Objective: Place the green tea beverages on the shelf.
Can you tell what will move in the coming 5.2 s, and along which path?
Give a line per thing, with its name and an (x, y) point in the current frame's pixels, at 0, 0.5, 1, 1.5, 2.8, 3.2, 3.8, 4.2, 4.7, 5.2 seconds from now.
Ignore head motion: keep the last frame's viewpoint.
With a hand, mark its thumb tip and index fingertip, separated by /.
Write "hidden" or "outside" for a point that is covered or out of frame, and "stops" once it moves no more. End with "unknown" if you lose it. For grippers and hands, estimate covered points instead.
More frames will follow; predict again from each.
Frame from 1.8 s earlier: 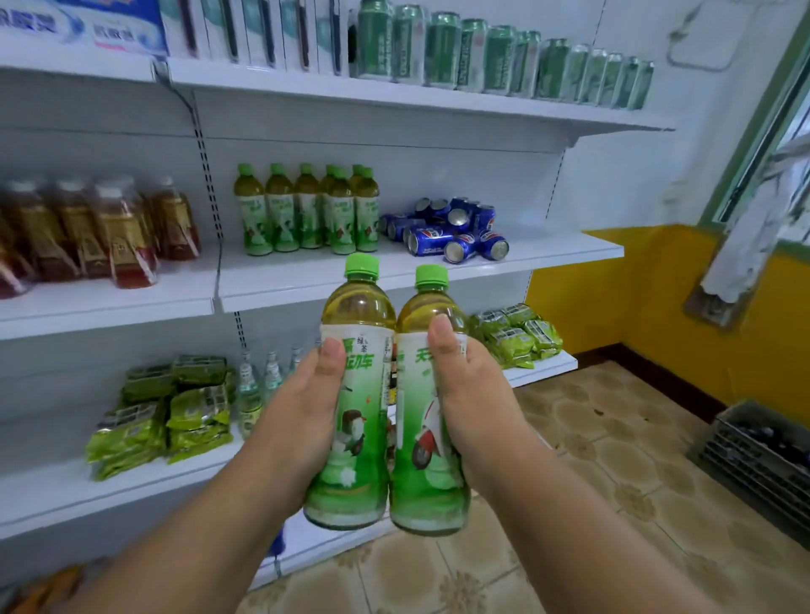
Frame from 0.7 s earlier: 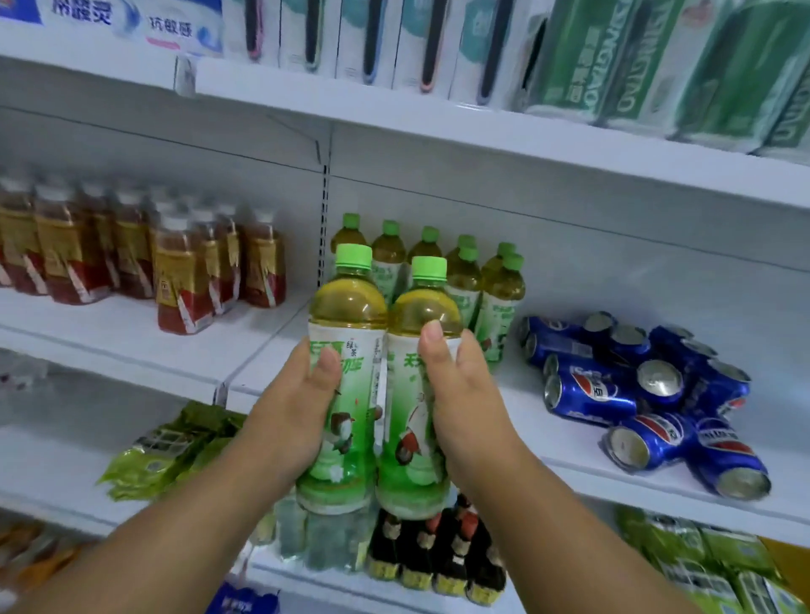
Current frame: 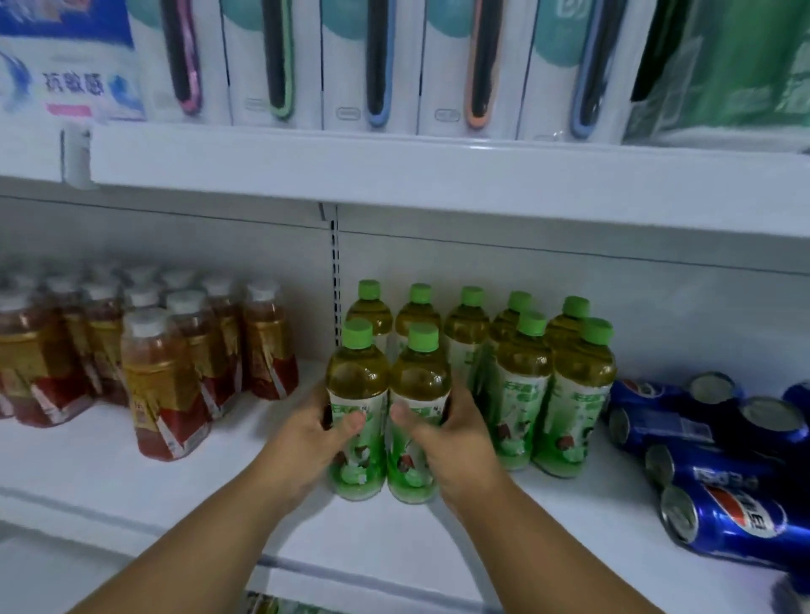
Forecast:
green tea bottle: (358, 410) (362, 390) (361, 373) (361, 370) (364, 369) (364, 369) (364, 369) hidden hidden hidden
green tea bottle: (418, 414) (421, 396) (416, 379) (417, 376) (408, 372) (408, 372) (408, 372) hidden hidden hidden
left hand: (372, 412)/(363, 377) (361, 441)/(357, 405) (363, 422)/(351, 391) (362, 418)/(344, 382) (355, 475)/(359, 469) outside unknown
right hand: (386, 412)/(411, 369) (400, 437)/(425, 403) (397, 411)/(432, 375) (397, 413)/(432, 389) (394, 470)/(409, 441) outside unknown

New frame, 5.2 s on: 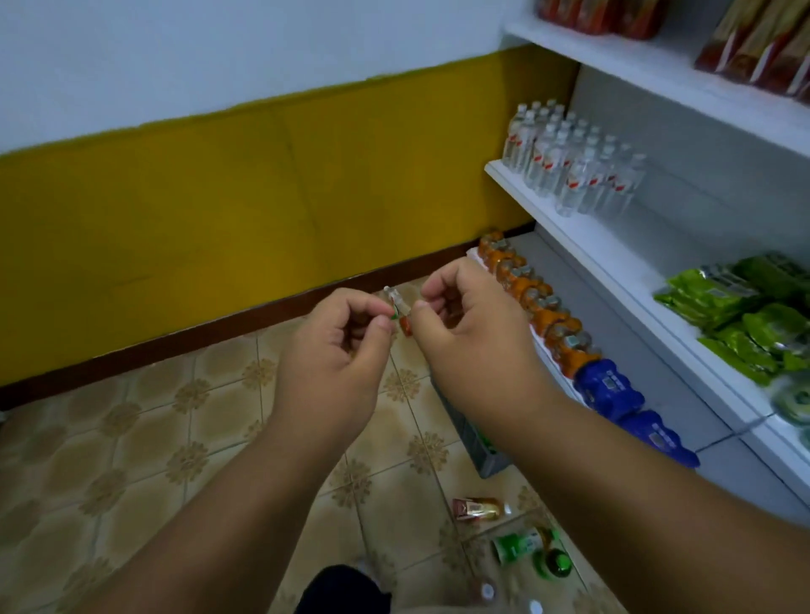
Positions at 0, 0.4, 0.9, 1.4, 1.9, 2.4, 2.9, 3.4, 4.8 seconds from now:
green tea bottle: hidden hidden (492, 438) (492, 438) (492, 438) (481, 420) (479, 403) (478, 354) (435, 198)
green tea bottle: hidden hidden (506, 460) (506, 460) (506, 460) (500, 442) (495, 421) (489, 380) (475, 268)
left hand: (385, 317)/(398, 312) (356, 213)/(362, 211) (470, 210)/(471, 211) (508, 292)/(510, 292) (497, 396)/(498, 398) (497, 401)/(487, 410) (495, 387)/(484, 400) (493, 330)/(493, 354) (445, 132)/(451, 201)
right hand: (414, 303)/(422, 301) (390, 217)/(389, 214) (483, 219)/(482, 217) (500, 305)/(503, 304) (495, 412)/(504, 419) (506, 422)/(503, 431) (495, 401)/(495, 407) (494, 350)/(487, 359) (408, 174)/(428, 189)

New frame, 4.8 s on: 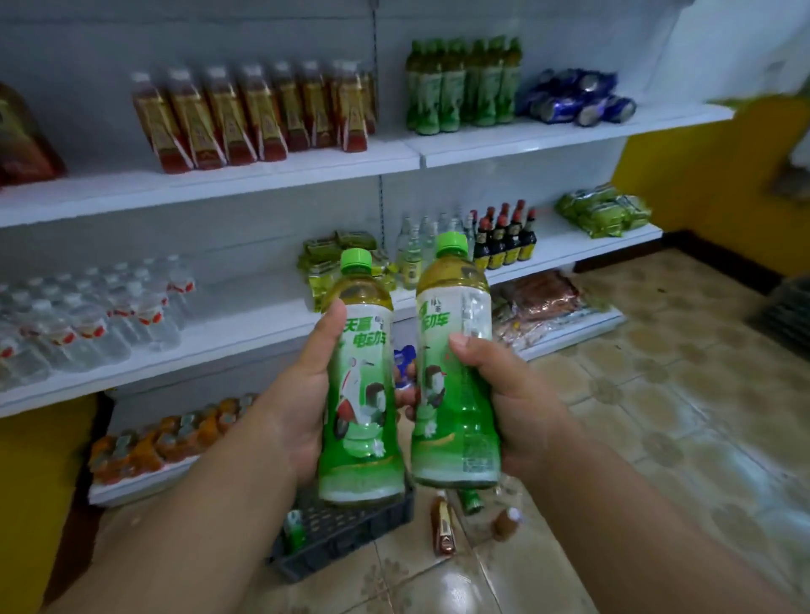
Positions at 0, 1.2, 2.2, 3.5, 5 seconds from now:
green tea bottle: (359, 379) (656, 256) (669, 160) (496, 98) (478, 93)
green tea bottle: (454, 362) (705, 260) (699, 144) (521, 91) (515, 96)
left hand: (354, 306)/(410, 347) (709, 224)/(668, 228) (671, 117)/(659, 137) (507, 92)/(495, 80) (485, 106)/(478, 113)
right hand: (438, 353)/(407, 359) (752, 220)/(708, 227) (725, 106)/(688, 123) (520, 99)/(518, 76) (511, 110)/(515, 94)

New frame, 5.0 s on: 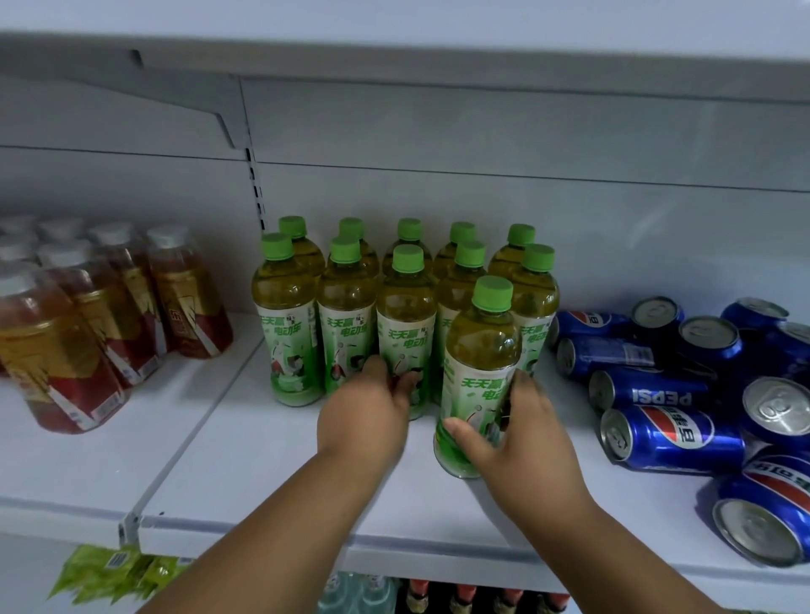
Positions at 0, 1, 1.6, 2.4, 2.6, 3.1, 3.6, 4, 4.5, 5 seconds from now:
green tea bottle: (478, 377) (464, 372) (533, 372) (536, 366) (535, 365) (536, 368) (555, 373) (555, 373) hidden hidden
left hand: (411, 368)/(383, 383) (425, 385)/(427, 379) (516, 401)/(508, 387) (517, 394)/(502, 379) (516, 393)/(503, 377) (514, 398)/(504, 376) (517, 513)/(539, 509) outside unknown
right hand: (447, 420)/(485, 368) (436, 415)/(482, 365) (510, 409)/(544, 369) (515, 400)/(551, 365) (514, 399)/(551, 363) (514, 409)/(553, 363) (542, 520)/(557, 467) outside unknown

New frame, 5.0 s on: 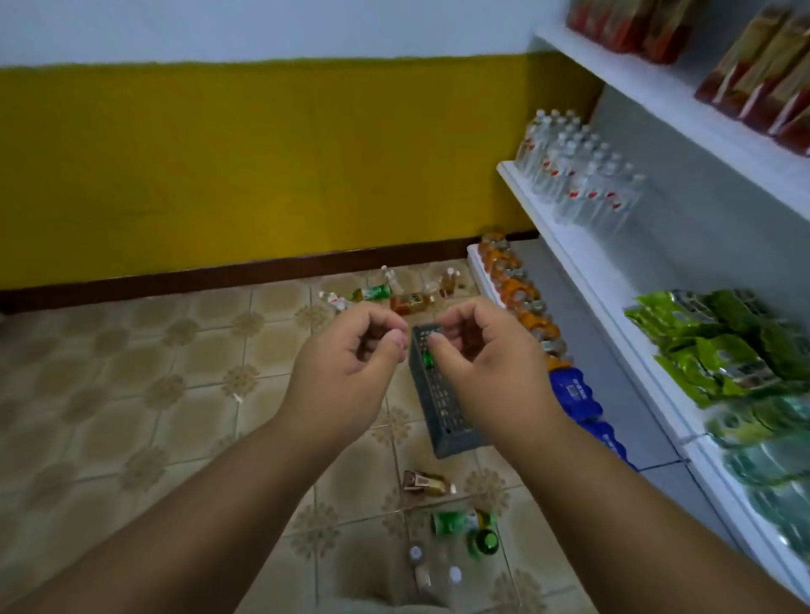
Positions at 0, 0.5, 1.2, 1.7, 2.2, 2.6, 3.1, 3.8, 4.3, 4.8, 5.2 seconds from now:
green tea bottle: (430, 361) (430, 361) (430, 361) (430, 361) (430, 361) (430, 361) (438, 361) (463, 295) (475, 184) (457, 119) (432, 145)
left hand: (399, 335)/(412, 329) (382, 272)/(391, 268) (392, 211)/(393, 208) (453, 201)/(458, 196) (465, 264)/(469, 263) (447, 322)/(451, 321) (443, 327)/(447, 325) (465, 284)/(465, 297) (481, 180)/(480, 201) (450, 100)/(477, 145) (398, 161)/(438, 186)
right hand: (429, 338)/(439, 335) (389, 278)/(396, 278) (395, 209)/(399, 199) (452, 207)/(456, 208) (460, 275)/(464, 275) (446, 342)/(449, 346) (435, 354)/(440, 363) (479, 297)/(470, 297) (493, 158)/(484, 187) (478, 89)/(487, 121) (462, 100)/(473, 137)

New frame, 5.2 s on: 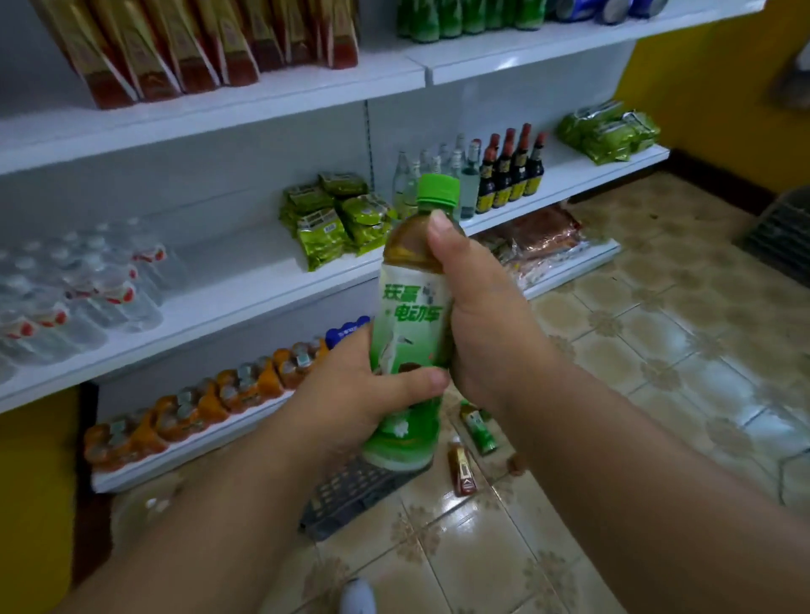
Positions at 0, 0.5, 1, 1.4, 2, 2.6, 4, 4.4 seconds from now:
green tea bottle: (413, 325) (655, 289) (701, 162) (693, 132) (748, 42) outside (498, 3) (497, 2)
left hand: (456, 388)/(438, 338) (763, 351)/(764, 304) (751, 215)/(792, 150) (772, 156)/(752, 109) outside outside outside outside
right hand: (415, 226)/(399, 257) (769, 208)/(765, 208) (795, 35)/outside (779, 24)/outside outside outside outside outside

